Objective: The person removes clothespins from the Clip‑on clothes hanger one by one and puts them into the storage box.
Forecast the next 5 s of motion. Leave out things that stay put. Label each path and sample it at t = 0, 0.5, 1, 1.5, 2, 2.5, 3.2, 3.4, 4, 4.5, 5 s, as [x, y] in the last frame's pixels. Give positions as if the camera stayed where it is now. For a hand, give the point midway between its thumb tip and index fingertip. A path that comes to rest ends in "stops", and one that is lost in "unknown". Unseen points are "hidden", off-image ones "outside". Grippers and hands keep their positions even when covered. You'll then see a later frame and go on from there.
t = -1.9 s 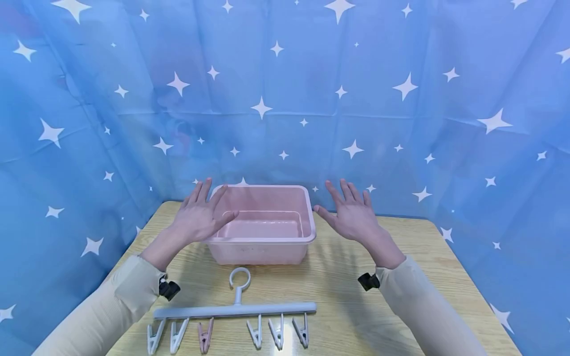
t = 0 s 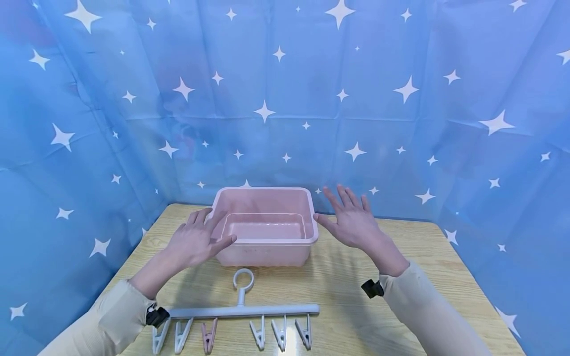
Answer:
left hand: [236, 223] [234, 228] [234, 232] [233, 238] [231, 243] [228, 251] [224, 265] [223, 272] [221, 295] [224, 305] [224, 311]

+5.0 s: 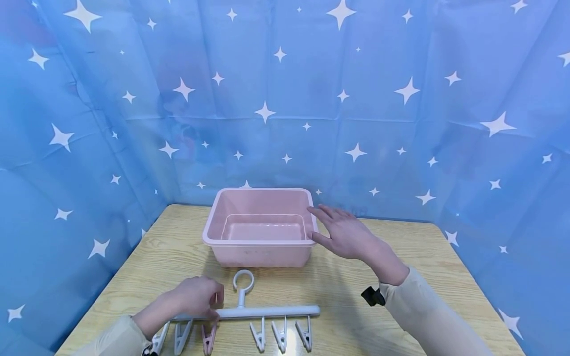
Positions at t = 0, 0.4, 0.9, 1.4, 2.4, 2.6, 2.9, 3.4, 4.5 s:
white clip-on clothes hanger: [240, 312] [240, 312] [241, 313] [239, 311] [241, 304] [242, 303] [243, 298] [245, 295] [245, 280]
gray clothespin: [305, 336] [305, 336] [305, 336] [305, 336] [309, 329] [310, 328] [312, 327] [316, 321] [318, 305]
white clothespin: [281, 337] [281, 337] [281, 337] [281, 337] [284, 331] [285, 329] [288, 326] [291, 322] [292, 305]
left hand: [224, 313] [226, 316] [229, 319] [228, 318] [238, 314] [240, 311] [242, 306] [241, 302] [242, 287]

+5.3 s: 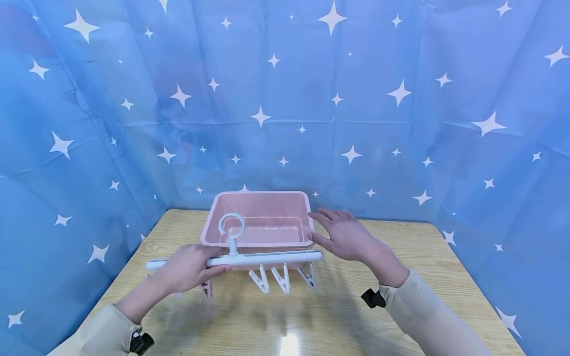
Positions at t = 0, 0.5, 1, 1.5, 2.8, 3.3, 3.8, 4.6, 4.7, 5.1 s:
white clip-on clothes hanger: [234, 260] [229, 249] [227, 238] [226, 231] [228, 223] [227, 222] [227, 220] [228, 217] stops
gray clothespin: [309, 277] [305, 265] [302, 251] [302, 242] [303, 233] [305, 233] [306, 231] [309, 228] [310, 227] [312, 221]
white clothespin: [282, 280] [279, 267] [276, 254] [275, 246] [276, 237] [276, 236] [276, 234] [279, 231] stops
left hand: [238, 261] [225, 256] [225, 246] [227, 238] [227, 231] [225, 230] [223, 228] [226, 225] stops
right hand: [317, 225] [319, 224] [319, 224] [318, 224] [309, 223] [309, 224] [310, 225] [312, 223] [313, 220] [315, 212]

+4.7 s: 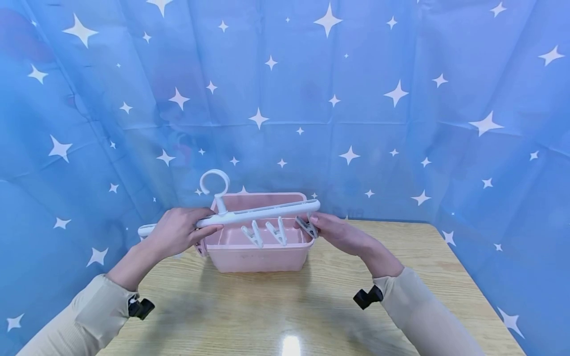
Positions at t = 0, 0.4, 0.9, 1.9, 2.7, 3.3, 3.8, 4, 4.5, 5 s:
white clip-on clothes hanger: [226, 219] [227, 217] [225, 216] [223, 214] [220, 211] [219, 209] stops
gray clothespin: [308, 227] [311, 222] [309, 216] [307, 207] [305, 200] [302, 201] [299, 204] [297, 205] [295, 209] [292, 213]
white clothespin: [278, 232] [279, 229] [278, 226] [276, 220] [268, 216] [266, 213] stops
right hand: [310, 221] [313, 213] [310, 214] [310, 207] [309, 205] [306, 207] [302, 209] [301, 211] [298, 215] [298, 217]

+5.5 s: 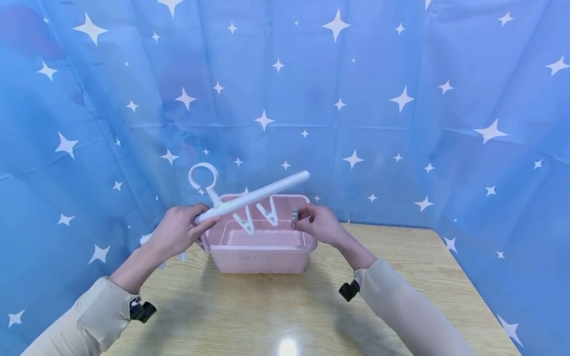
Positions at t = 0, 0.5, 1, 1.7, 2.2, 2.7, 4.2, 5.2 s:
right hand: [300, 222] [299, 224] [298, 221] [296, 219] [293, 218] [291, 215] [284, 203] [281, 206]

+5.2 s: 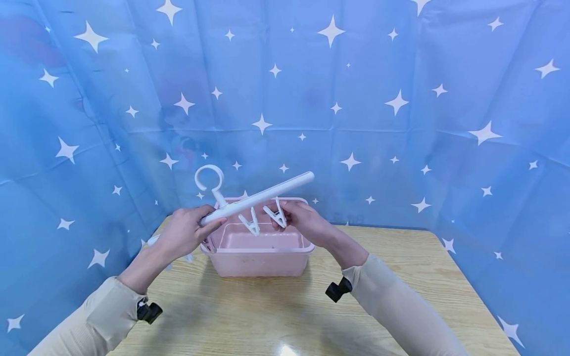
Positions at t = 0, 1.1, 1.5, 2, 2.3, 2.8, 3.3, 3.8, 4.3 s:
white clothespin: [276, 215] [279, 210] [283, 209] [284, 208] [285, 207] [285, 204] stops
right hand: [278, 208] [283, 205] [284, 203] [285, 202] [285, 201] [286, 200] stops

